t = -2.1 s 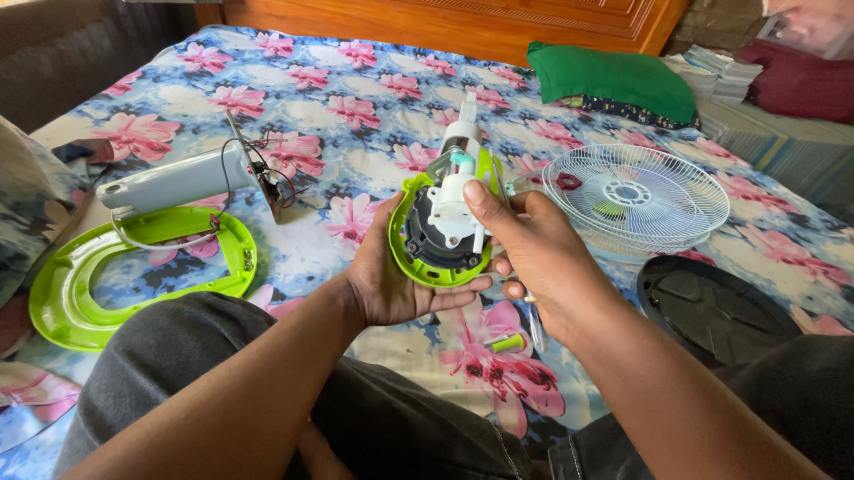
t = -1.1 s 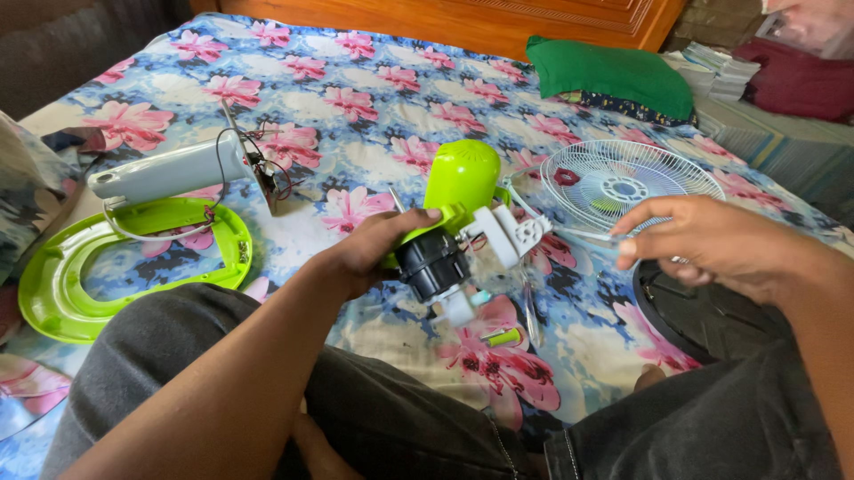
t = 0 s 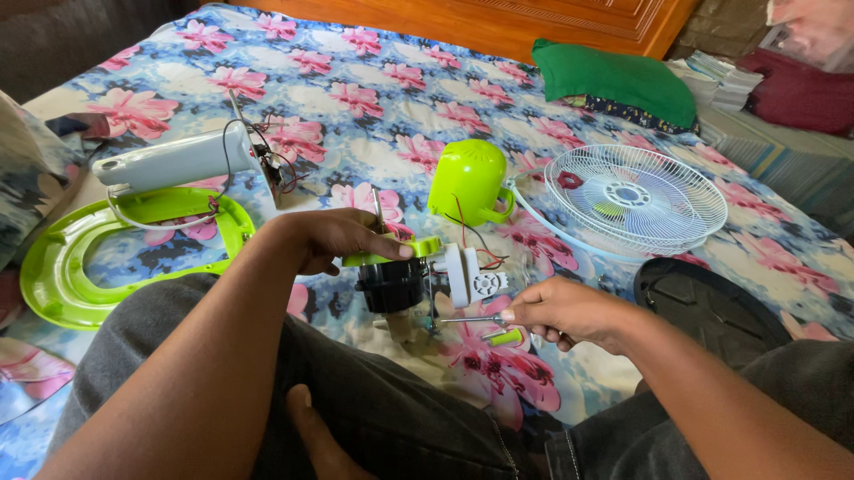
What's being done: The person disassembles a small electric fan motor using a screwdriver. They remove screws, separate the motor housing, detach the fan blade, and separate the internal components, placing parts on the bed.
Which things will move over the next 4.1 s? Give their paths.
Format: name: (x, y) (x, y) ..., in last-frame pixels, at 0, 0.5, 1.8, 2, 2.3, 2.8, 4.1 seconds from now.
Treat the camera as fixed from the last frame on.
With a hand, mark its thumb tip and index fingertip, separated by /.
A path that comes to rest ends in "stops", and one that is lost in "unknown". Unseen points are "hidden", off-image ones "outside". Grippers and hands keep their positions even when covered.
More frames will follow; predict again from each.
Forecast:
left hand: (407, 256)/(387, 236) (415, 256)/(394, 234) (424, 233)/(412, 252) stops
right hand: (506, 314)/(519, 332) (505, 326)/(505, 330) (505, 331)/(514, 313) (505, 323)/(512, 337) (507, 330)/(517, 319) (507, 314)/(518, 330) (508, 319)/(512, 302)

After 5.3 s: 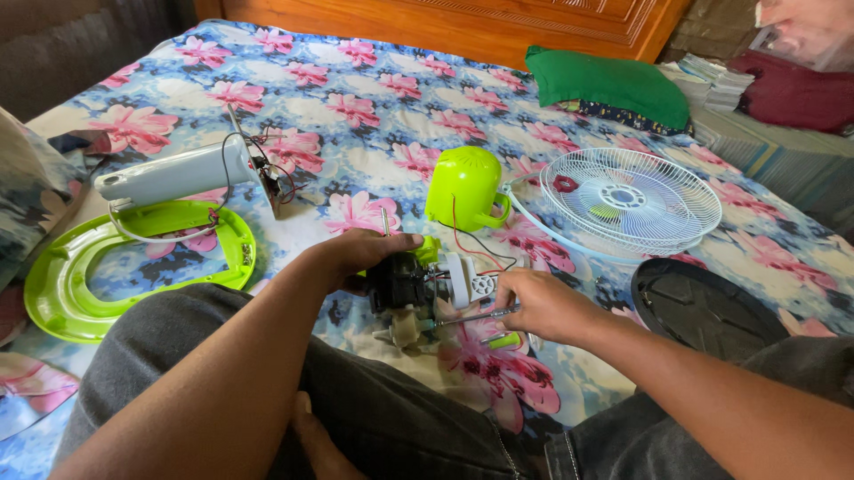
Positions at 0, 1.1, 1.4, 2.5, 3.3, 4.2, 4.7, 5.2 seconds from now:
fan motor assembly with green plate and white gearbox: (410, 281) (410, 283) (410, 283) (410, 282) (409, 283) (392, 220) (332, 181) (328, 184)
clear-handled screwdriver: (488, 315) (480, 322) (470, 322) (464, 312) (475, 336) (476, 324) (476, 342) (454, 325)
left hand: (420, 239)/(402, 262) (418, 240)/(399, 260) (419, 241)/(399, 262) (421, 241)/(401, 262) (420, 241)/(399, 260) (369, 173)/(370, 201) (276, 142)/(313, 167) (271, 148)/(307, 170)
right hand: (501, 326)/(506, 305) (492, 329)/(495, 314) (483, 327)/(485, 325) (440, 321)/(443, 334) (444, 335)/(445, 324) (445, 325)/(440, 315) (445, 337)/(447, 340) (436, 330)/(438, 332)

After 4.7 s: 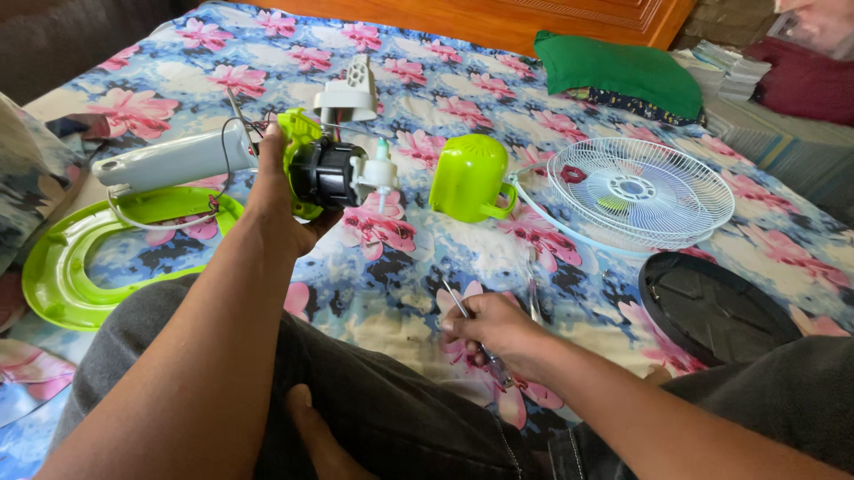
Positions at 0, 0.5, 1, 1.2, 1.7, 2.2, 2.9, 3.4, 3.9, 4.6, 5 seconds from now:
fan motor assembly with green plate and white gearbox: (330, 165) (325, 169) (324, 168) (340, 167) (444, 209) (451, 216) (455, 214) (455, 215) (456, 224) (452, 234) (452, 236)
clear-handled screwdriver: (476, 332) (454, 315) (436, 253) (454, 244) (555, 246) (547, 239) (545, 252) (543, 249) (541, 257) (529, 274) (529, 274)
left hand: (271, 124)/(310, 151) (266, 130)/(305, 154) (261, 132)/(302, 159) (281, 128)/(314, 153) (398, 162)/(425, 194) (410, 166)/(438, 201) (405, 162)/(442, 201) (407, 162)/(444, 202) (415, 169)/(442, 217) (420, 178)/(444, 222) (421, 181)/(445, 224)
right hand: (445, 327)/(447, 330) (436, 320)/(438, 322) (411, 239)/(414, 242) (433, 227)/(433, 226) (523, 225)/(514, 220) (518, 209)/(506, 215) (533, 217)/(521, 220) (521, 221)/(505, 213) (526, 215)/(508, 220) (522, 234)/(513, 233) (522, 236)/(507, 232)

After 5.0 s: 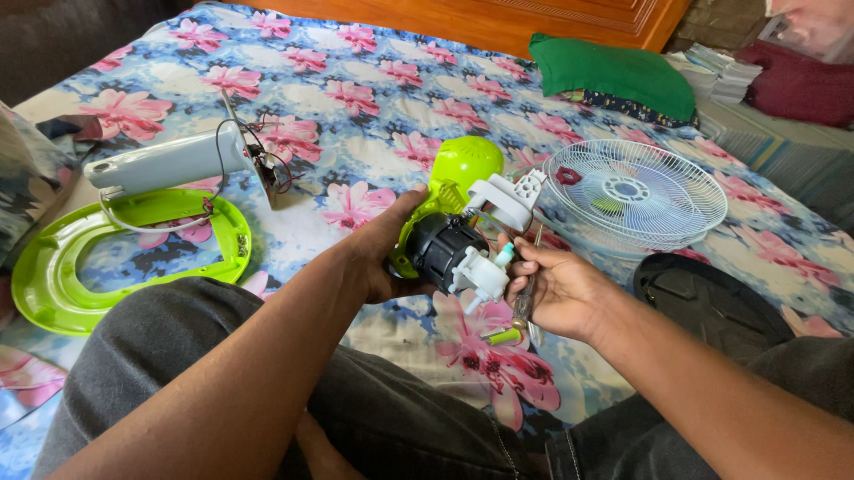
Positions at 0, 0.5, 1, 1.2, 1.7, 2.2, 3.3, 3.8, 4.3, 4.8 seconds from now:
fan motor assembly with green plate and white gearbox: (452, 241) (464, 241) (464, 239) (461, 235) (455, 238) (451, 237) (431, 211) (431, 214) (427, 222) (424, 217)
clear-handled screwdriver: (528, 280) (547, 281) (535, 288) (537, 290) (540, 272) (540, 257) (512, 247) (513, 259) (505, 272) (500, 259)
left hand: (422, 187)/(446, 230) (431, 191)/(457, 252) (432, 187)/(461, 232) (424, 184)/(457, 226) (424, 186)/(450, 224) (418, 186)/(446, 225) (383, 175)/(425, 207) (387, 177)/(425, 211) (394, 180)/(420, 204) (390, 178)/(414, 203)
right hand: (522, 242)/(507, 237) (538, 234)/(525, 229) (529, 247)/(520, 254) (523, 241)/(519, 253) (511, 224)/(507, 244) (524, 222)/(517, 227) (527, 256)/(503, 246) (523, 261)/(501, 259) (513, 287)/(490, 266) (511, 270)/(520, 263)

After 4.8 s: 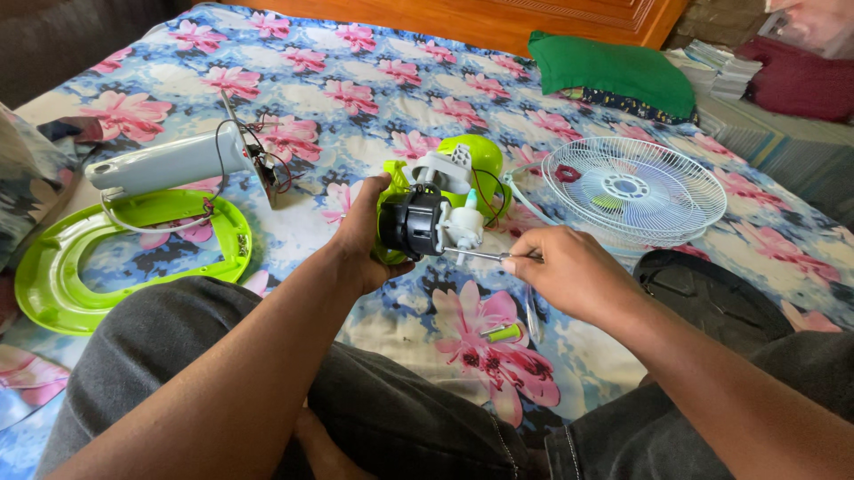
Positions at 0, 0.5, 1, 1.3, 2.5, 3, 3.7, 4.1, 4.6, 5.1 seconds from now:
fan motor assembly with green plate and white gearbox: (422, 216) (421, 219) (420, 221) (424, 223) (426, 225) (426, 227) (437, 231) (408, 218) (406, 195) (413, 174)
clear-handled screwdriver: (498, 256) (500, 268) (498, 272) (502, 270) (501, 277) (495, 271) (505, 245) (499, 264) (526, 280) (539, 198)
left hand: (387, 177)/(412, 201) (388, 178)/(411, 205) (391, 179)/(411, 206) (395, 181)/(414, 207) (397, 184)/(417, 211) (395, 183)/(420, 211) (402, 189)/(438, 220) (371, 181)/(401, 205) (356, 167)/(403, 191) (356, 159)/(428, 172)
right hand: (508, 267)/(518, 260) (511, 284)/(521, 283) (508, 284)/(519, 290) (512, 286)/(525, 275) (500, 294)/(515, 284) (496, 280)/(503, 280) (476, 261)/(481, 254) (473, 287)/(476, 278) (524, 260)/(509, 245) (565, 207)/(541, 190)

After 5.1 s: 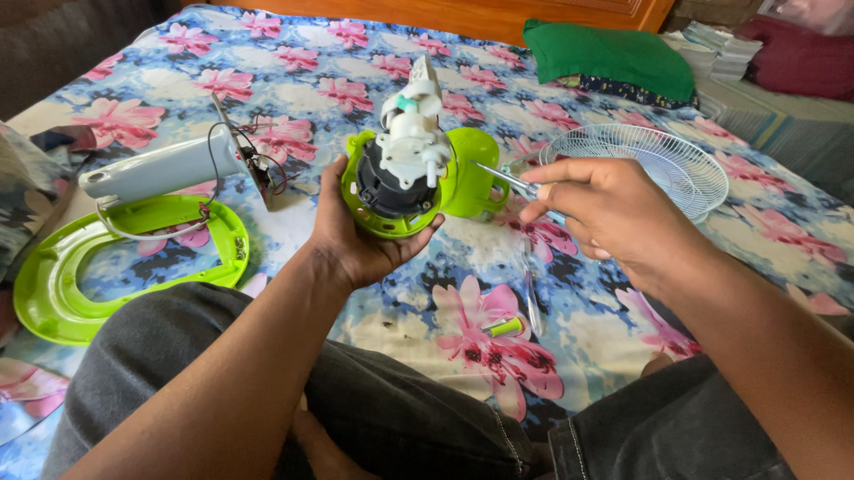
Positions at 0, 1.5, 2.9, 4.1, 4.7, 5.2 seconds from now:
fan motor assembly with green plate and white gearbox: (399, 171) (421, 177) (430, 166) (378, 140) (392, 151) (412, 166)
clear-handled screwdriver: (526, 191) (539, 206) (538, 221) (514, 263) (449, 287) (518, 222)
left hand: (339, 158)/(414, 168) (359, 150)/(421, 166) (367, 135)/(411, 139) (297, 118)/(371, 109) (316, 126)/(379, 123) (349, 138)/(391, 143)
right hand: (552, 199)/(528, 183) (554, 199)/(535, 201) (533, 244)/(544, 227) (507, 282)/(509, 284) (425, 307)/(425, 303) (499, 176)/(481, 202)

